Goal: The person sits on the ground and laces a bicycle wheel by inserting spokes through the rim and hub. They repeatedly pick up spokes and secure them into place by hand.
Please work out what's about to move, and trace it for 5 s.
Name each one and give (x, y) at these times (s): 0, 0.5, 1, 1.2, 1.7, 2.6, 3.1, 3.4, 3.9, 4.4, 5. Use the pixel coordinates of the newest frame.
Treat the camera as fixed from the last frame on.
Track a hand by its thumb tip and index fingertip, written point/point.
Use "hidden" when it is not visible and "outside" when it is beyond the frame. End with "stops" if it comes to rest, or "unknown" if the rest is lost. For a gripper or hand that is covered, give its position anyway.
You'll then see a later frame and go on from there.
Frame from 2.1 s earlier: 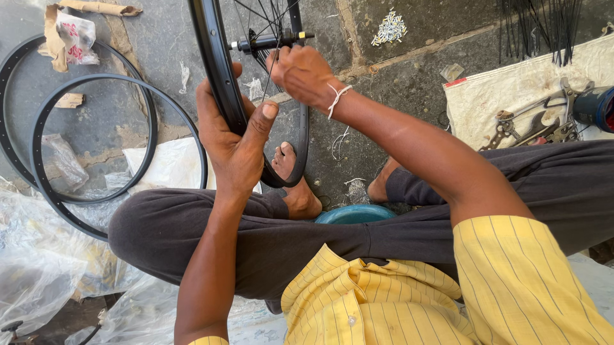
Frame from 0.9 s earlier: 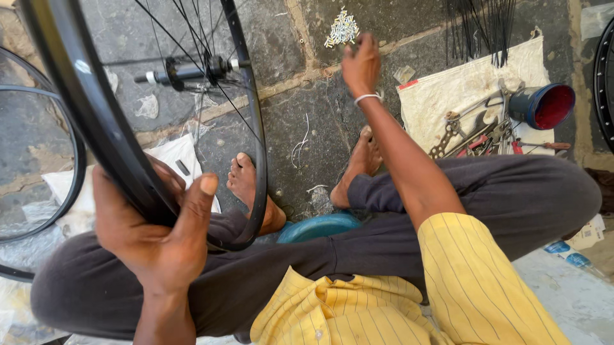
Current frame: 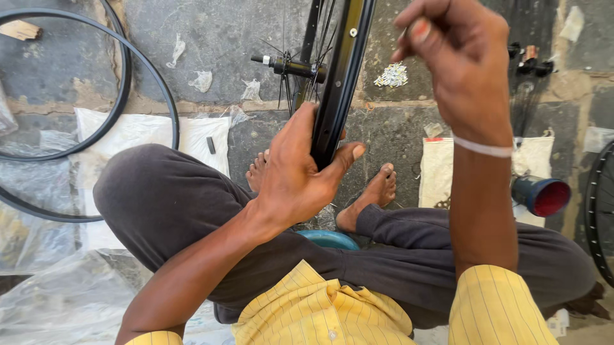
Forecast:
black bicycle wheel with hub and spokes: (321, 72) (309, 93) (284, 81) (269, 104) (260, 105) (290, 112) (287, 115) (288, 115) (283, 114) (289, 116) (293, 116)
left hand: (361, 148)/(332, 128) (350, 151)/(336, 130) (249, 181)/(261, 181) (229, 189)/(235, 183) (209, 205)/(222, 215) (217, 144)/(213, 158) (195, 146)/(209, 157) (198, 147)/(208, 159) (200, 150)/(207, 163) (220, 168)/(217, 162) (218, 176)/(223, 165)
right hand: (415, 34)/(407, 31) (334, 142)/(323, 118) (339, 73)/(339, 70) (304, 87)/(307, 83) (303, 84)/(303, 79) (251, 144)/(252, 149) (245, 143)/(249, 147) (244, 141)/(248, 144) (242, 145)/(246, 147) (249, 145)/(247, 151) (251, 145)/(250, 152)

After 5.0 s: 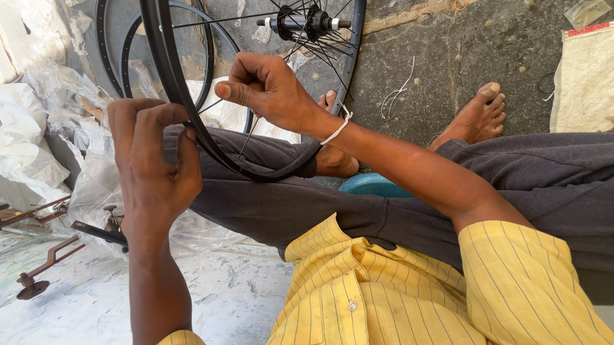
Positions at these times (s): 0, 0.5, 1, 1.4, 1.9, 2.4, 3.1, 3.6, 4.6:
black bicycle wheel with hub and spokes: (267, 46) (265, 48) (265, 48) (265, 47) (261, 40) outside outside (198, 23) (269, 35)
left hand: (186, 130)/(179, 121) (183, 129)/(175, 124) (186, 131)/(178, 124) (181, 131)/(177, 130) (235, 157)/(194, 118) (262, 59)/(216, 50) (277, 85)/(248, 73) (286, 86)/(256, 66) (176, 98)/(203, 74)

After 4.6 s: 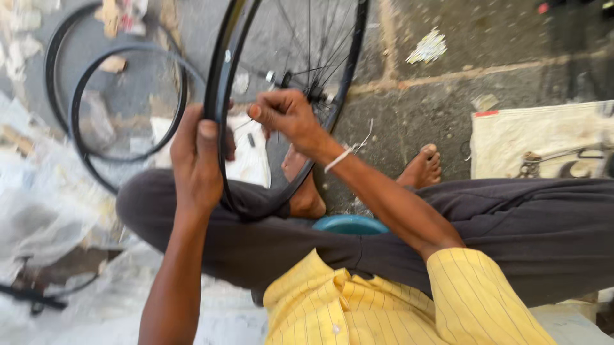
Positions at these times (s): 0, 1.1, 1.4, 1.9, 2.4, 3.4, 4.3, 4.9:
black bicycle wheel with hub and spokes: (288, 86) (280, 88) (280, 81) (266, 50) (278, 74) (293, 73) (299, 72) (274, 52)
left hand: (200, 125)/(220, 109) (201, 137)/(227, 148) (200, 130)/(227, 147) (202, 134)/(227, 150) (202, 117)/(212, 117) (200, 128)/(211, 136) (227, 129)/(218, 83) (204, 109)/(233, 109)
right hand: (253, 121)/(266, 135) (343, 81)/(345, 79) (343, 74)/(345, 73) (355, 32)/(351, 37) (246, 123)/(267, 129) (247, 123)/(263, 129) (253, 119)/(266, 129) (297, 47)/(297, 48)

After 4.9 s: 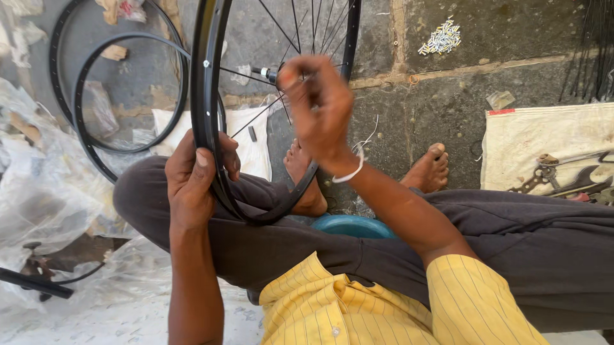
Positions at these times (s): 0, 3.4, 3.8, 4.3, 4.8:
black bicycle wheel with hub and spokes: (273, 81) (277, 116) (289, 95) (311, 104) (311, 102)
left hand: (198, 145)/(230, 137) (236, 175)/(262, 183) (238, 171)/(266, 162) (234, 182)/(250, 189) (236, 178)/(250, 189)
right hand: (298, 73)/(299, 71) outside (389, 62)/(387, 53) (373, 48)/(373, 36) (373, 49)/(376, 43)

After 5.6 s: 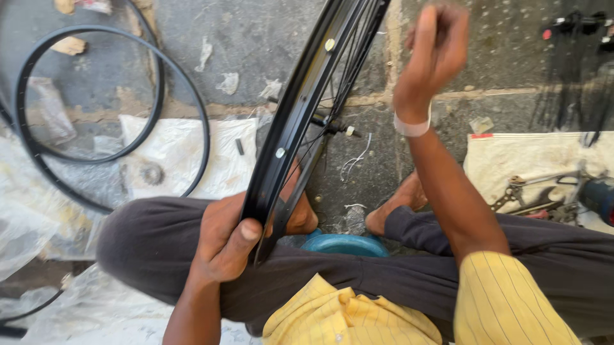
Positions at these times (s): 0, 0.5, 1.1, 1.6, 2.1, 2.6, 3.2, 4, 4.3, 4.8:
black bicycle wheel with hub and spokes: (312, 120) (316, 127) (325, 136) (325, 134) (328, 135) (328, 108) (349, 64) (339, 71) (335, 81) (334, 104)
left hand: (252, 223)/(266, 224) (238, 225)/(237, 210) (234, 227)/(235, 226) (244, 221)/(243, 215) (238, 222)/(245, 214) (335, 206)/(306, 173) (365, 190)/(339, 149) (353, 196)/(334, 153) (345, 195)/(327, 156) (350, 203)/(321, 159)
right hand: (408, 31)/(404, 26) (263, 188)/(277, 189) (269, 191)/(277, 193) (269, 189)/(277, 191) (275, 186)/(278, 189) (292, 143)/(301, 126) (281, 111)/(265, 93) (358, 29)/(364, 40) (390, 1)/(392, 13) (347, 119)/(352, 111)

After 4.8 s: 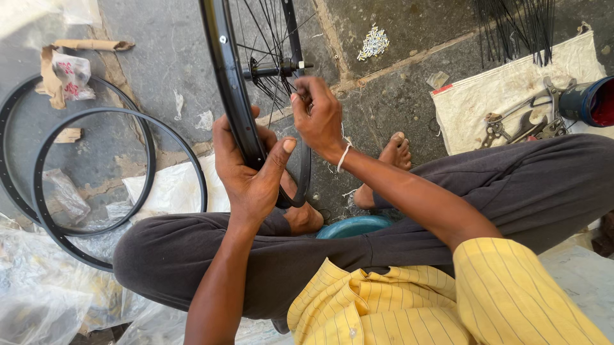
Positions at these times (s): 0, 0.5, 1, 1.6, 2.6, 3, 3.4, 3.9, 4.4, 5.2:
black bicycle wheel with hub and spokes: (259, 77) (259, 77) (263, 75) (258, 71) (240, 43) (245, 52) (243, 53) (255, 75) (234, 107) (291, 110)
left hand: (291, 141)/(253, 111) (288, 137)/(251, 110) (290, 134)/(255, 105) (283, 127)/(256, 109) (282, 146)/(255, 127) (290, 153)/(263, 137) (293, 144)/(259, 121) (305, 140)/(279, 133) (301, 158)/(274, 124) (260, 151)/(254, 113)
right hand: (289, 95)/(290, 88) (283, 89)/(283, 83) (290, 99)/(289, 95) (256, 100)/(249, 80) (377, 36)/(378, 35) (362, 51)/(359, 42) (354, 46)/(354, 34) (288, 67)/(284, 38) (266, 155)/(226, 136) (278, 137)/(265, 148)

